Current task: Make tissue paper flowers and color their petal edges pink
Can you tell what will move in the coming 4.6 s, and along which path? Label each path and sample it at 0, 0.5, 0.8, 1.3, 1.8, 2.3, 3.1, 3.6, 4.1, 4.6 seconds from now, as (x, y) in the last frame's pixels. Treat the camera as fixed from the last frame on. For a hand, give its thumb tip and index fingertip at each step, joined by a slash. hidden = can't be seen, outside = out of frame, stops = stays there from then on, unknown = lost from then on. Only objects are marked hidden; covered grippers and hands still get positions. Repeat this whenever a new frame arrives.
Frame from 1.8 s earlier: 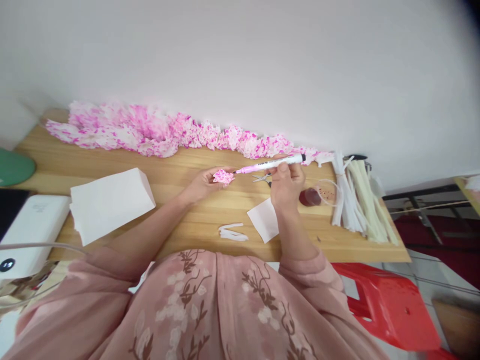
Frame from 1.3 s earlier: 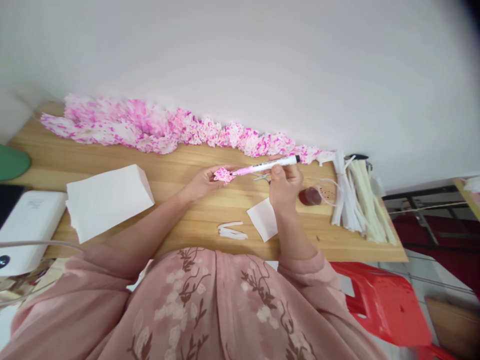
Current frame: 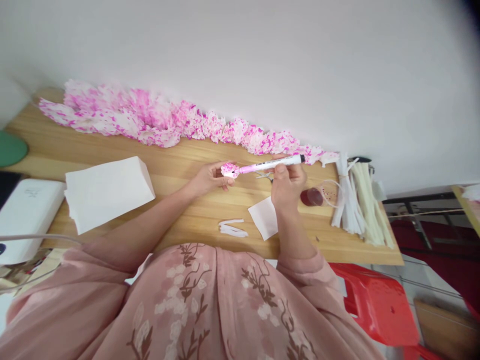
white marker with pink tip: (271, 164) (279, 162) (268, 164) (298, 164) (272, 172) (265, 173) (260, 171) (261, 170) (259, 175) (383, 188)
right hand: (278, 163)/(271, 157) (289, 160)/(281, 154) (276, 162)/(269, 160) (318, 160)/(303, 158) (277, 172)/(274, 169) (269, 171)/(266, 169) (262, 171)/(260, 168) (261, 171)/(260, 167) (258, 177)/(254, 170) (391, 187)/(384, 179)

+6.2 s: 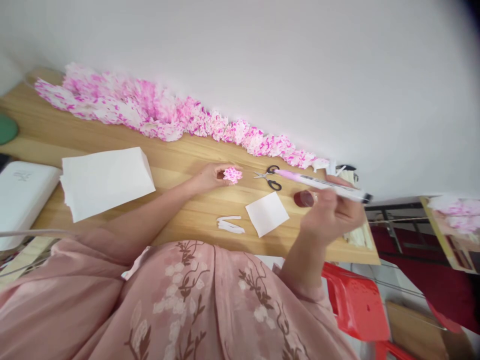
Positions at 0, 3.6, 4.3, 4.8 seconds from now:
pink-and-white tissue paper flower: (233, 175) (227, 162) stops
left hand: (237, 185)/(241, 171) (235, 169)/(233, 157) (235, 172)/(233, 157) (236, 175)/(232, 145)
right hand: (322, 186)/(321, 181) (255, 214)/(236, 206) (230, 174)/(231, 170) (229, 177)/(230, 164)

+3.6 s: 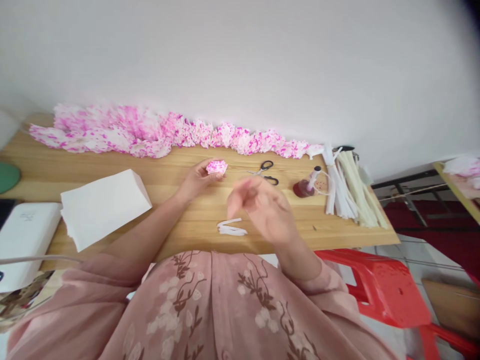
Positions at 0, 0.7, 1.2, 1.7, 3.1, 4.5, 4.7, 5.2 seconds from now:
pink-and-white tissue paper flower: (217, 167) (218, 170) (219, 169) (224, 171) (229, 173) (229, 169) (227, 170) (224, 171)
left hand: (225, 173)/(223, 161) (225, 176)/(223, 161) (228, 178)/(220, 150) (229, 180)/(222, 147) (227, 180)/(223, 186) (231, 180)/(227, 171) (231, 182)/(227, 170) (221, 178)/(220, 171)
right hand: (248, 215)/(230, 209) (223, 178)/(223, 174) (221, 181)/(221, 169) (222, 179)/(225, 170) (224, 179)/(228, 180) (231, 174)/(232, 172) (229, 175)/(232, 178) (229, 176)/(230, 169)

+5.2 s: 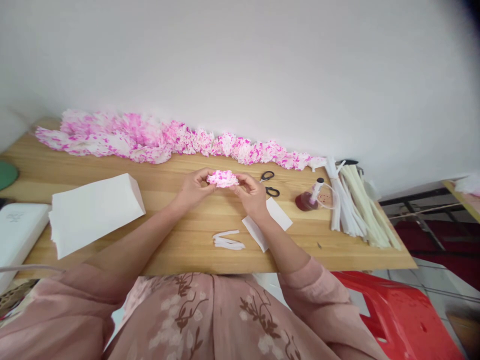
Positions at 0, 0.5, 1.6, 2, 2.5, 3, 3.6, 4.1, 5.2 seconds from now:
left hand: (219, 186)/(219, 179) (224, 185)/(219, 180) (228, 188)/(223, 181) (225, 185)/(217, 181) (225, 189)/(217, 183) (227, 193)/(217, 185) (224, 190)/(220, 180) (221, 189)/(215, 182) (225, 185)/(219, 182)

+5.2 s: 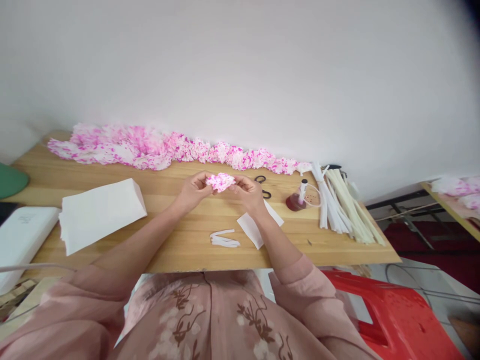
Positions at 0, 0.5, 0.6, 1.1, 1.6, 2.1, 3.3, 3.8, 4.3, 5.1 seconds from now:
left hand: (220, 187)/(215, 184) (221, 189)/(221, 187) (222, 189)/(223, 184) (222, 187)/(221, 184) (217, 189)/(222, 189) (221, 182)/(218, 182) (222, 190)/(219, 185) (224, 190)/(221, 182) (225, 190)/(222, 191) (227, 195)/(222, 197)
right hand: (227, 186)/(227, 180) (224, 186)/(225, 187) (227, 184)/(226, 185) (222, 190)/(223, 181) (223, 187)/(222, 188) (227, 184)/(228, 183) (222, 187)/(224, 185) (227, 184)/(228, 185) (231, 181)/(229, 178) (218, 195)/(215, 188)

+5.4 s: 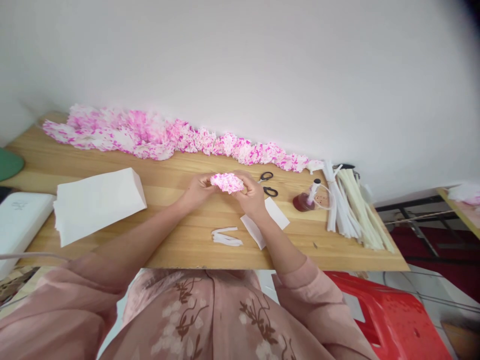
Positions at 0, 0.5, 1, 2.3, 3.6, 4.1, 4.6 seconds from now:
left hand: (230, 187)/(227, 185) (228, 186)/(226, 186) (227, 187)/(225, 185) (220, 185)/(221, 188) unknown
right hand: (228, 187)/(226, 178) (225, 188)/(227, 173) (239, 177)/(236, 169) (234, 180)/(233, 178) (236, 181)/(231, 179) (233, 186)/(230, 179) (236, 183)/(233, 183)

